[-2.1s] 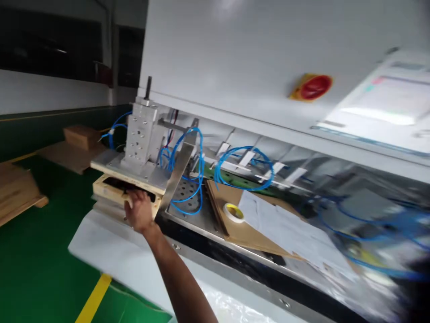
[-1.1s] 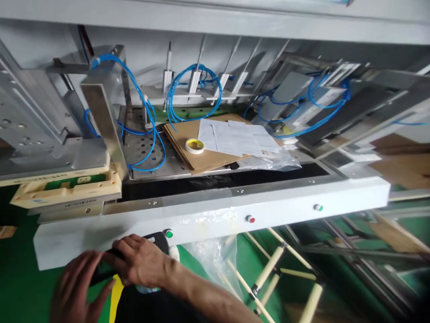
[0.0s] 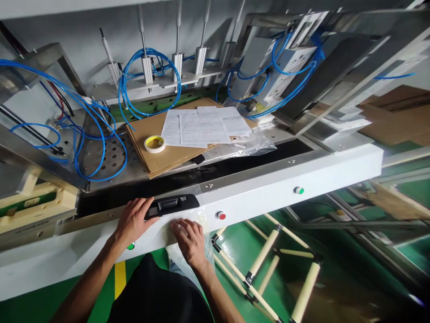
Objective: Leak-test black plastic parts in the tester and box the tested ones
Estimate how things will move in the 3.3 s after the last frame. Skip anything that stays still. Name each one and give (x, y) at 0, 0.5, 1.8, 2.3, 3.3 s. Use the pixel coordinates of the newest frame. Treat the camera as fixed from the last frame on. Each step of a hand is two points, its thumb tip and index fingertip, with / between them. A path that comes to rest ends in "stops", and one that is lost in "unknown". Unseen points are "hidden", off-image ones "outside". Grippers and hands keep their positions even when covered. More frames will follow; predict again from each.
clear plastic wrapping sleeve: (191, 224) (179, 221) (160, 196) (171, 203) (166, 201)
left hand: (157, 213)/(155, 197) (130, 233)/(132, 233) (121, 211)/(128, 204) (149, 222)/(149, 203) (145, 217)/(149, 205)
right hand: (178, 230)/(171, 222) (177, 223)/(170, 219) (182, 193)/(175, 184) (152, 201)/(152, 203) (157, 208)/(152, 199)

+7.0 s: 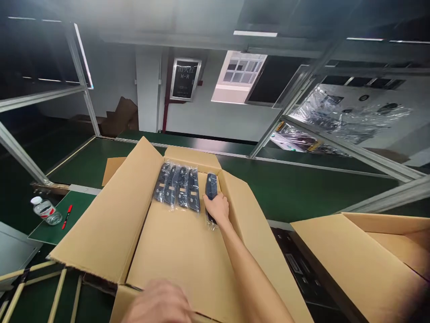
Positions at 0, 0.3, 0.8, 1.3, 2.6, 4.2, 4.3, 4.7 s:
black plastic switch panel: (212, 195) (205, 189) (204, 191) (205, 190) (195, 196) stops
clear plastic wrapping sleeve: (212, 197) (205, 192) (204, 193) (205, 192) (196, 198) stops
right hand: (204, 194)/(213, 194) (202, 185)/(208, 184) (201, 188)/(205, 183) (199, 185)/(207, 181) unknown

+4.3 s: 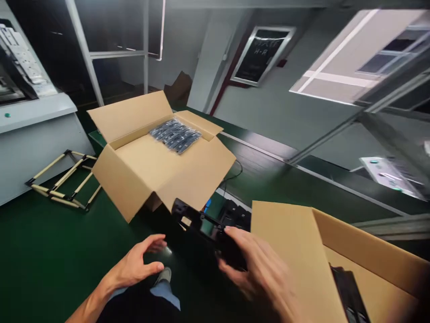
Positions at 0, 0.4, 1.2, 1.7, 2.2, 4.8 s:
left hand: (161, 266)/(164, 241) (22, 248)/(60, 224) outside outside outside outside

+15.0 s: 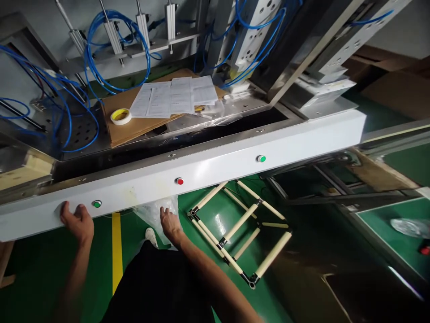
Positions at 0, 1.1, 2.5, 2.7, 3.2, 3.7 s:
clear plastic wrapping sleeve: hidden (156, 225) (117, 203) (177, 185) (131, 204) (146, 188)
left hand: (81, 205)/(66, 201) (156, 221)/(159, 220) (77, 197)/(80, 197) (23, 199)/(25, 204) (100, 186)/(111, 193) (78, 189)/(99, 190)
right hand: (163, 216)/(158, 210) (155, 235)/(161, 214) (147, 189)/(151, 200) (180, 183)/(184, 194) (149, 200)/(153, 210) (166, 181)/(169, 183)

